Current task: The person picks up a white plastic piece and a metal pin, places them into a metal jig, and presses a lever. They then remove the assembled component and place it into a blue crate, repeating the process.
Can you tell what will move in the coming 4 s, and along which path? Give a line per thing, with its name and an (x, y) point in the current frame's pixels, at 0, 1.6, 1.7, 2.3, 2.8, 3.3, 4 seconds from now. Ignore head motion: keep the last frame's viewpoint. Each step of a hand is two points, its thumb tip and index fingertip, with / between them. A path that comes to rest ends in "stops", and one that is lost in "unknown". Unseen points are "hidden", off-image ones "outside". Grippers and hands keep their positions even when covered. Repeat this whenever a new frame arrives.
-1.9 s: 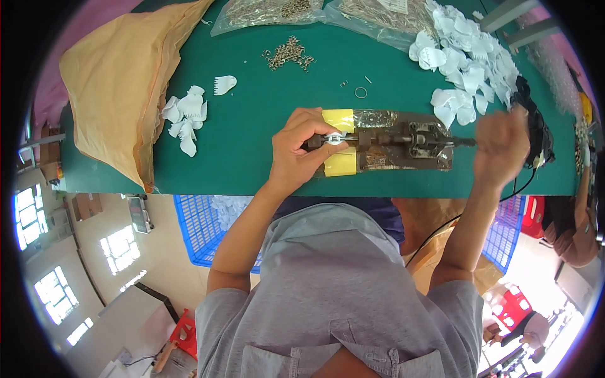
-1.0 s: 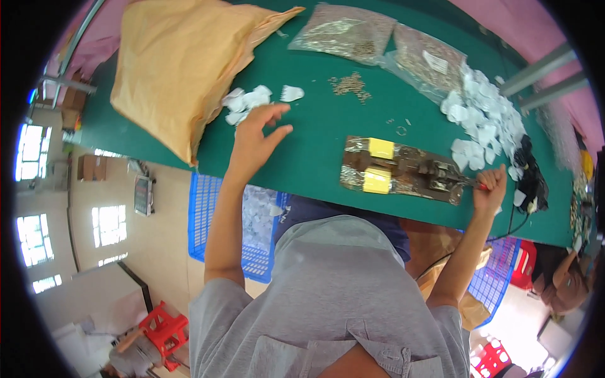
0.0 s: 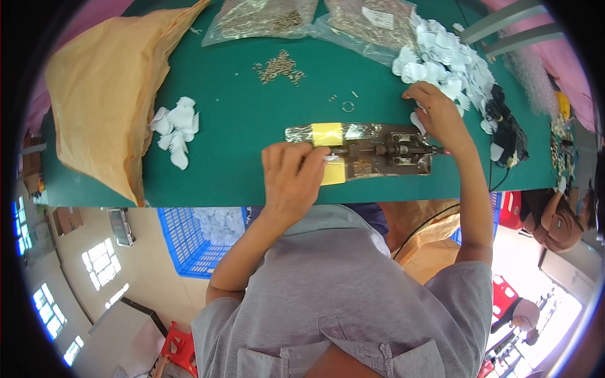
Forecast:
small metal spring: (333, 98) (333, 98) (333, 98) (336, 97) (334, 142) (329, 150) (331, 152)
left hand: (319, 163)/(327, 153) (325, 162)/(318, 126) (325, 160)/(319, 127) (329, 161)/(319, 128) (330, 161)/(320, 126) (329, 160)/(318, 126) (336, 162)/(327, 147)
right hand: (423, 111)/(409, 98) (339, 160)/(341, 154) (339, 158)/(342, 155) (340, 96)/(342, 90) (337, 136)/(340, 134) (337, 150)/(338, 149) (344, 127)/(345, 120)

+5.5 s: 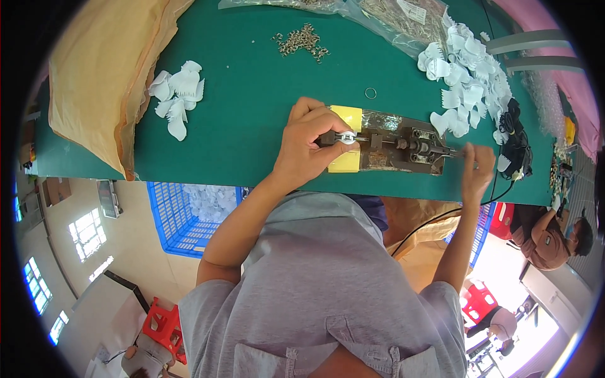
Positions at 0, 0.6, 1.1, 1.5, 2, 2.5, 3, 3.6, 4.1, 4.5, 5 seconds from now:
red-tipped jig lever: (458, 153) (458, 155) (468, 161) (458, 155) stops
white plastic clip half: (347, 142) (340, 153) hidden hidden hidden hidden hidden hidden hidden hidden hidden
white plastic clip half: (177, 129) (177, 129) (177, 129) (185, 129) (347, 152) (351, 146) (349, 145) (342, 141) (350, 142) stops
white plastic clip half: hidden hidden hidden (448, 100) (448, 100) (405, 89) (346, 132) stops
left hand: (350, 145)/(345, 134) (338, 164)/(327, 150) (177, 156)/(183, 133) (178, 138)/(182, 128) (336, 154)/(342, 147) (339, 147)/(343, 109) (338, 147)/(337, 95) (338, 150)/(341, 130) (347, 148)/(340, 129) stops
right hand: (474, 145)/(470, 150) (493, 140)/(485, 144) (491, 140)/(481, 141) (458, 108)/(461, 103) (431, 92)/(437, 84) (409, 94)/(408, 80) (358, 144)/(353, 130) (356, 155)/(353, 141) (406, 16)/(401, 10) (389, 16)/(385, 14) (383, 14)/(380, 9)

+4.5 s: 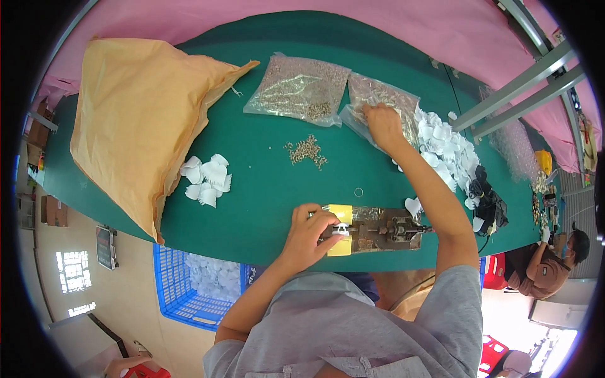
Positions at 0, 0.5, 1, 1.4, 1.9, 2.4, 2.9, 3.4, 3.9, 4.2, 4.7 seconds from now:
bunch of metal pins: hidden (370, 113) (358, 153) stops
metal pin: hidden hidden hidden hidden (361, 150) (351, 225) (349, 226) (353, 226) hidden hidden hidden
small metal spring: hidden hidden hidden hidden hidden hidden hidden hidden (322, 167) (344, 219) (342, 226)
right hand: (372, 117)/(369, 115) (367, 116)/(365, 111) (365, 149)/(360, 140) (372, 150)/(373, 147) (364, 151)/(371, 150) (359, 222)/(357, 217) (353, 231)/(356, 225) (335, 170)/(331, 163) (327, 170)/(327, 165) (349, 217)/(350, 215) (349, 227)/(349, 225)

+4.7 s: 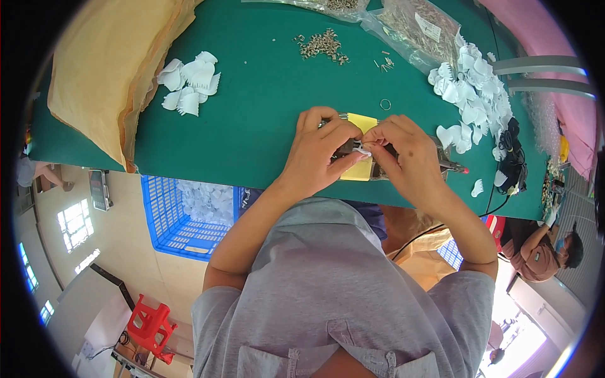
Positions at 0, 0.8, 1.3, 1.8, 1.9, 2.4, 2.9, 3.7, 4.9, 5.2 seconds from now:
red-tipped jig lever: (460, 169) (457, 166) (456, 165) (471, 168) (477, 173) (465, 168) stops
white plastic clip half: (363, 152) (357, 146) (355, 147) (350, 147) (353, 147) hidden hidden hidden hidden hidden
white plastic clip half: hidden hidden hidden hidden hidden hidden (181, 111) (359, 169) (358, 152) (358, 153)
white plastic clip half: hidden hidden hidden hidden hidden hidden hidden (393, 120) (365, 133) (358, 137)
left hand: (363, 159)/(357, 140) (361, 153)/(354, 138) (357, 152)/(356, 141) (355, 152)/(351, 141) (356, 151)/(353, 139) (205, 188)/(195, 167) (178, 121)/(176, 106) (344, 182)/(354, 170) (350, 151)/(343, 104) (350, 158)/(349, 101)
right hand: (371, 147)/(371, 144) (361, 141)/(364, 133) (461, 160)/(462, 158) (492, 136)/(470, 138) (512, 151)/(498, 153) (501, 151)/(496, 157) (465, 140)/(465, 135) (403, 114)/(398, 101) (365, 128)/(367, 122) (365, 148)/(365, 140)

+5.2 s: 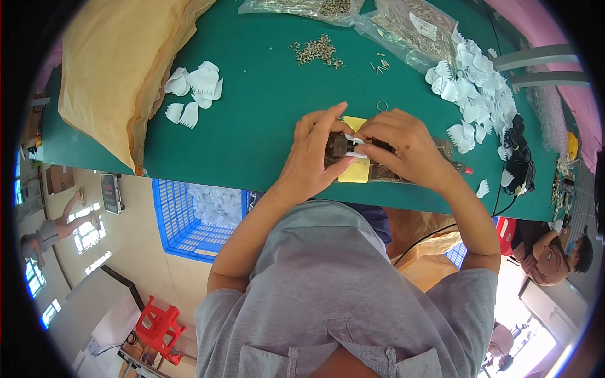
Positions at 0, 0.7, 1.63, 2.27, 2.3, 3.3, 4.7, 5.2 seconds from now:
white plastic clip half: (354, 139) (357, 143) (359, 142) (361, 143) (361, 144) (358, 143) (357, 143) (375, 101)
small metal spring: hidden hidden hidden (341, 69) (344, 71) (361, 143) (360, 145) hidden
left hand: (349, 161)/(343, 104) (347, 160)/(347, 105) (359, 159)/(352, 141) (361, 161)/(354, 142) (361, 161)/(354, 142) (360, 161)/(354, 142) (359, 161)/(351, 141) (357, 157)/(350, 115)
right hand: (361, 150)/(362, 142) (370, 162)/(373, 156) (363, 79)/(361, 73) (349, 68)/(353, 66) (349, 70)/(353, 68) (370, 143)/(370, 139) (367, 148)/(369, 144) (388, 108)/(390, 105)

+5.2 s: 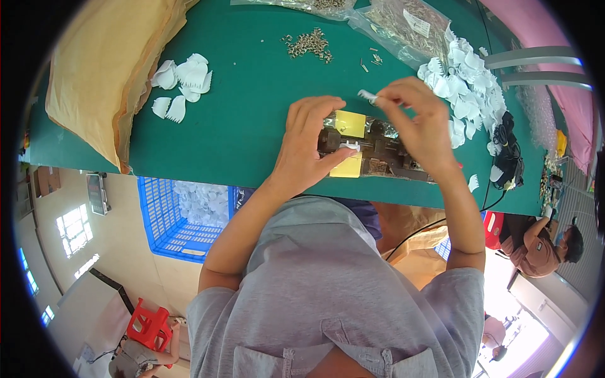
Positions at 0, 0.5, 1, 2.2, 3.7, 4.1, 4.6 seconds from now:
white plastic clip half: (369, 96) (347, 138) (350, 139) (351, 141) (354, 139) (354, 139) (345, 138)
small metal spring: hidden hidden hidden hidden (367, 134) (359, 133) (350, 142)
left hand: (349, 152)/(343, 110) (349, 155)/(343, 102) (348, 154)/(336, 121) (346, 156)/(342, 143) (348, 154)/(342, 143) (349, 157)/(343, 139) (349, 156)/(341, 128)
right hand: (382, 104)/(384, 101) (359, 143)/(357, 139) (345, 128)/(337, 123) (373, 129)/(370, 125) (376, 136)/(376, 131) (367, 133)/(369, 129) (360, 145)/(360, 138)

